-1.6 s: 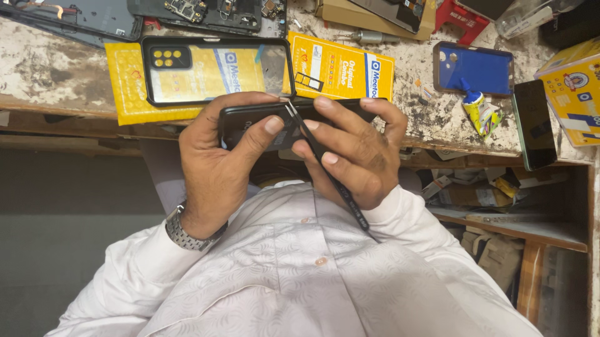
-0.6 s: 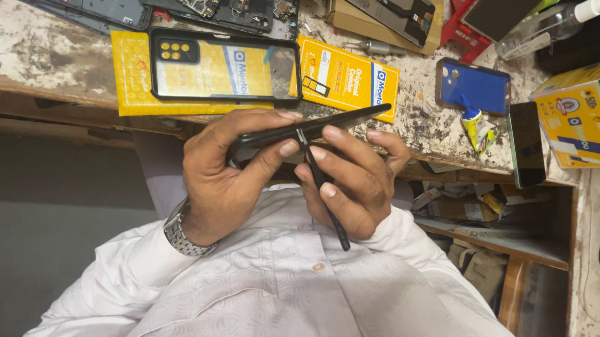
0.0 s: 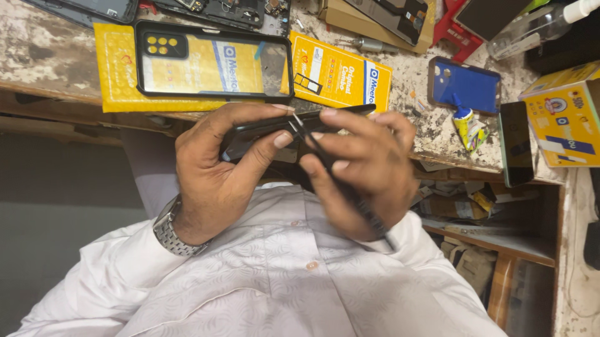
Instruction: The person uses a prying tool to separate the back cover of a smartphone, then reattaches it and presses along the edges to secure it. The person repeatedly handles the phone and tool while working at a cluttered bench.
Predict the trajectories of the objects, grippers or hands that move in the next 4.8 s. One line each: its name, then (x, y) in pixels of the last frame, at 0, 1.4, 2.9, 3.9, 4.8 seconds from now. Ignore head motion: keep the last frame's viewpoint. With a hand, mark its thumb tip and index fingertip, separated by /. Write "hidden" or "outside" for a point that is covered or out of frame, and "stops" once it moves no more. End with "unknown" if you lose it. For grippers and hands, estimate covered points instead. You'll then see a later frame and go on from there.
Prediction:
black smartphone with printed screen film: (296, 133) (307, 148) (303, 149) (299, 146) (286, 141)
black tweezers: (343, 183) (381, 182) (401, 188) (371, 185) (370, 184)
left hand: (283, 135)/(277, 112) (283, 152)/(280, 129) (275, 155)/(271, 137) (263, 149)/(260, 136) (249, 125)/(249, 109)
right hand: (306, 159)/(346, 165) (331, 171)/(348, 164) (359, 145)/(359, 131) (317, 153)/(331, 141) (327, 141)/(340, 131)

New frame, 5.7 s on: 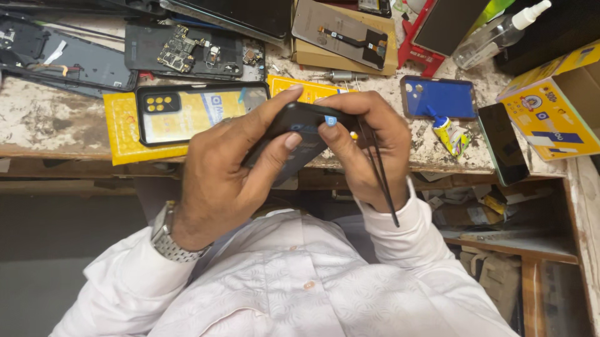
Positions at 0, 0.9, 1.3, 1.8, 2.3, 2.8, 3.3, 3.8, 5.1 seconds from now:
black smartphone with printed screen film: (298, 145) (302, 132) (297, 131) (275, 129) (277, 141) (275, 136) (278, 107) (287, 129) (277, 132)
black tweezers: (377, 164) (375, 158) (380, 155) (367, 162) (343, 177) (341, 178) (355, 152) (366, 160) (359, 161)
left hand: (291, 143)/(287, 95) (292, 146)/(293, 119) (261, 138)/(260, 125) (246, 135)/(240, 122) (262, 143)/(256, 131) (261, 136)/(258, 123) (245, 109)/(238, 84) (273, 131)/(262, 104) (256, 136)/(254, 115)
right hand: (324, 124)/(330, 109) (317, 130)/(328, 120) (327, 126)/(342, 119) (321, 122)/(330, 107) (294, 140)/(294, 125) (290, 140)/(289, 121) (311, 104)/(315, 87) (311, 111)/(316, 102) (295, 134)/(300, 117)

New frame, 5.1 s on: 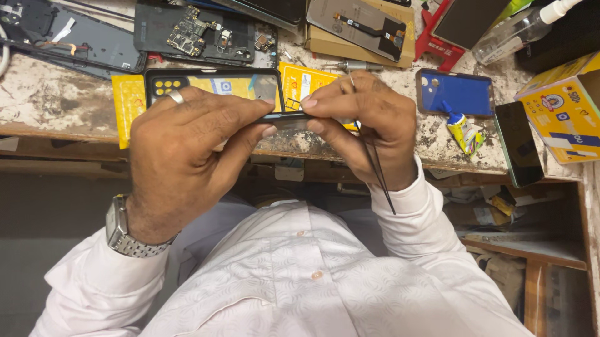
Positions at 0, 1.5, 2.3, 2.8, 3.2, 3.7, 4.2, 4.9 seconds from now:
black smartphone with printed screen film: (289, 120) (276, 126) (148, 118) (170, 118) (177, 122) (165, 125) (233, 140) (266, 150)
black tweezers: (371, 154) (371, 159) (383, 129) (351, 76) (326, 72) (313, 72) stops
small black SIM tray: (295, 105) (295, 105) (295, 105) (295, 105) (295, 105) (303, 99) (308, 93) hidden
left hand: (267, 123)/(267, 101) (229, 122)/(222, 105) (138, 141)/(136, 122) (145, 116)/(173, 103) (148, 113)/(181, 89) (144, 122)/(165, 117) (218, 156)/(212, 142) (211, 176)/(216, 159)
right hand: (307, 124)/(314, 106) (328, 120)/(339, 108) (353, 104)/(353, 104) (346, 89)/(376, 95) (338, 90)/(357, 86) (319, 102)/(324, 93) (321, 94)/(323, 89) (269, 147)/(284, 140)

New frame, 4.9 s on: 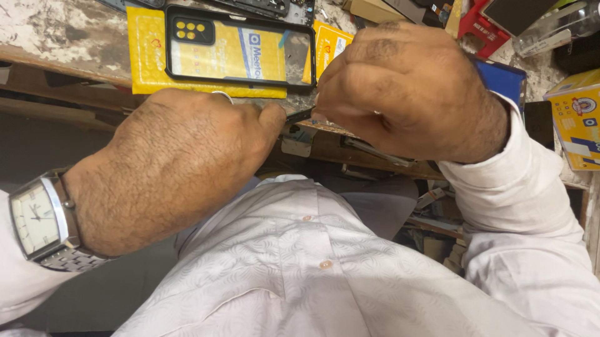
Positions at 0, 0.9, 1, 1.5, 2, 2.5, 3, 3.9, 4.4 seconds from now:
black smartphone with printed screen film: (296, 118) (254, 142) (243, 149) (215, 148) (214, 149) (218, 131) (247, 86) (266, 80) (273, 78)
left hand: (234, 141)/(241, 122) (242, 160)/(232, 135) (235, 160)/(226, 133) (210, 150)/(206, 129) (204, 149)/(199, 125) (202, 125)/(203, 105) (247, 92)/(213, 46) (229, 104)/(214, 62) (192, 116)/outside
right hand: (313, 113)/(337, 106) (309, 54)/(306, 41) (300, 57)/(301, 44) (324, 39)/(326, 33) (305, 63)/(305, 54) outside (264, 159)/(283, 79) (288, 145)/(287, 69) (299, 110)/(297, 73)

